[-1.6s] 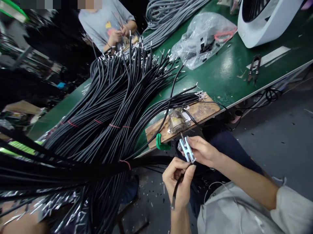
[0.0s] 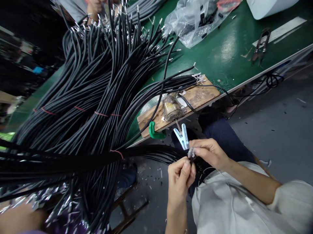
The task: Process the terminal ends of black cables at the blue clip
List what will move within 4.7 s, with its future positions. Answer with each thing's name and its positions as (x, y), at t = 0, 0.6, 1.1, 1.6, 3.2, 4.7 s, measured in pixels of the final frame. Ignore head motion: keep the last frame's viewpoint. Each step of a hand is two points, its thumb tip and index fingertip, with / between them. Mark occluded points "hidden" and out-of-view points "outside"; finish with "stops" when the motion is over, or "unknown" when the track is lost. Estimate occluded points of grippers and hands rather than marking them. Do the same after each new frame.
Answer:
left hand: (190, 160)/(193, 178) (191, 160)/(197, 168) (190, 160)/(188, 165) (189, 162)/(188, 167) (186, 163)/(192, 183) (186, 154)/(185, 161)
right hand: (193, 151)/(191, 158) (194, 156)/(194, 159) (184, 125)/(182, 137) (189, 132)/(187, 133) (200, 144)/(198, 139) (171, 131)/(192, 133)

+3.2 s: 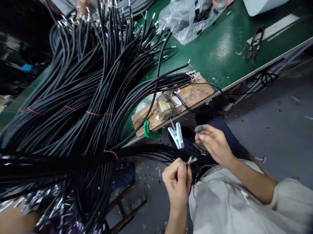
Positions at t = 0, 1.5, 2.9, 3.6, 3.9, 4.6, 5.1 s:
left hand: (181, 161)/(188, 181) (181, 152)/(180, 159) (189, 187)/(187, 185) (180, 164)/(171, 163) (181, 163)/(177, 163) (182, 166)/(181, 162) (201, 166)/(211, 164)
right hand: (195, 142)/(193, 137) (165, 130)/(187, 132) (199, 154)/(198, 155) (188, 162)/(186, 158) (186, 168)/(188, 165) (191, 154)/(192, 156) (207, 154)/(205, 154)

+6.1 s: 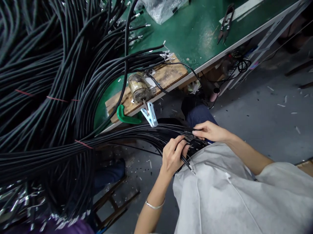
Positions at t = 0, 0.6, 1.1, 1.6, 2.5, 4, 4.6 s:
bundle of black cables with red band: (85, 145) (84, 145) (85, 144) (56, 153) (78, 146) (92, 132) (90, 132)
left hand: (186, 145)/(189, 140) (190, 140)/(199, 132) (196, 140)/(202, 127) (143, 154)/(158, 152) (190, 175)/(194, 167) (169, 134)/(172, 140) (166, 137)/(171, 149)
right hand: (191, 134)/(195, 139) (201, 140)/(203, 145) unknown

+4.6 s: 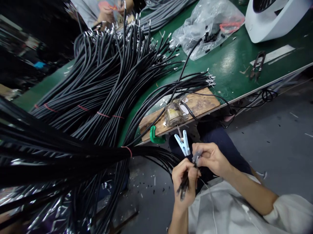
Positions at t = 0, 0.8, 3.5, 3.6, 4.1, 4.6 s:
left hand: (193, 166)/(196, 179) (195, 168)/(190, 173) (177, 175)/(179, 178) (180, 174)/(181, 175) (189, 170)/(190, 168) (194, 167)/(195, 168)
right hand: (195, 164)/(197, 165) (186, 140)/(192, 145) (224, 164)/(215, 145) (218, 149)/(220, 133) (211, 148)/(217, 133) (193, 158)/(197, 165)

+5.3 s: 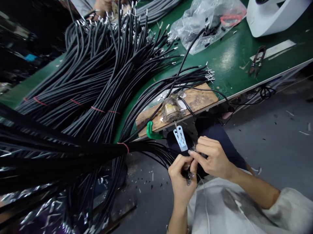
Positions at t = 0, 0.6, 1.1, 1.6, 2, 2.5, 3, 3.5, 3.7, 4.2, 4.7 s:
left hand: (196, 161)/(196, 166) (193, 158)/(196, 167) (192, 160)/(195, 172) (189, 159)/(191, 177) (188, 161)/(193, 169) (185, 163)/(190, 169) (184, 162)/(188, 175) (192, 162)/(190, 167) (187, 166)/(185, 167) (185, 157)/(187, 159) (200, 157)/(195, 162)
right hand: (191, 150)/(199, 161) (196, 149)/(198, 159) (191, 158)/(188, 153) (196, 159)/(194, 145) (193, 156)/(195, 153) (189, 151)/(187, 142) (188, 162)/(191, 168) (186, 145)/(194, 151) (178, 130)/(181, 141) (187, 126)/(178, 142) (189, 167)/(188, 162)

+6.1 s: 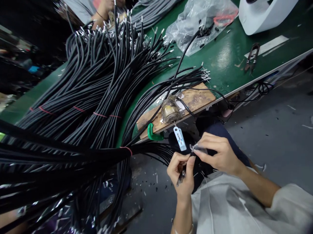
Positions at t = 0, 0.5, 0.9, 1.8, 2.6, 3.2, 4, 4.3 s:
left hand: (193, 157)/(193, 162) (194, 156)/(196, 156) (193, 155)/(195, 160) (201, 153)/(202, 155) (190, 150)/(196, 160) (189, 154)/(192, 157) (196, 163)/(196, 167) (194, 162)/(194, 165)
right hand: (196, 150)/(195, 152) (198, 146)/(197, 151) (192, 148)/(195, 152) (198, 140)/(205, 151) (194, 144)/(194, 147) (194, 153)/(196, 151) (193, 158)/(201, 163) (202, 151)/(202, 145)

